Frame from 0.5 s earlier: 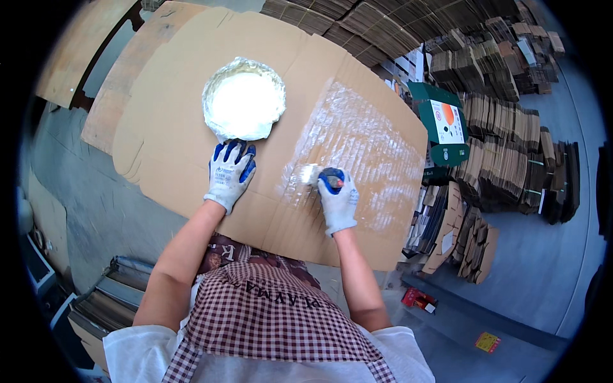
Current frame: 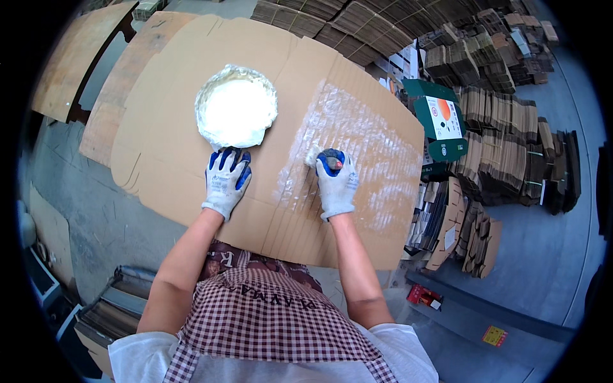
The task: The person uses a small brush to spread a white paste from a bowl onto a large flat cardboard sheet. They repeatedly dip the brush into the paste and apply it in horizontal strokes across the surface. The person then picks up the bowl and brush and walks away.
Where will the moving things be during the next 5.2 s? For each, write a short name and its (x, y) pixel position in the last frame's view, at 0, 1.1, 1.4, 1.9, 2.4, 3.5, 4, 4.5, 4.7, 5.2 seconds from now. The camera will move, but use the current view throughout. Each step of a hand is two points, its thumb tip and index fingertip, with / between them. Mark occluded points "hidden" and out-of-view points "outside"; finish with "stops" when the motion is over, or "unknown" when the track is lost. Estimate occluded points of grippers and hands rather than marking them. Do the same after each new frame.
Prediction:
plastic-lined bowl of white paste: (237, 107) (232, 108) (240, 107) (228, 207) (218, 285) (230, 238) (224, 247) (224, 247) (224, 247) hidden
small paste brush: (322, 159) (381, 193) (397, 212) (389, 267) (272, 304) (245, 243) (246, 245) (246, 245) hidden hidden
left hand: (247, 173)/(245, 157) (201, 123)/(202, 121) (202, 121)/(203, 117) (197, 223)/(197, 222) (216, 285)/(213, 287) (248, 244)/(243, 245) (274, 328)/(280, 331) (211, 310)/(214, 306) (182, 317)/(185, 313) (124, 291)/(125, 284)
right hand: (319, 162)/(331, 156) (354, 202)/(356, 193) (366, 218)/(366, 208) (378, 221)/(374, 209) (304, 243)/(294, 239) (291, 227)/(289, 229) (296, 244)/(297, 245) (222, 304)/(215, 304) (193, 316)/(188, 316) (125, 292)/(125, 297)

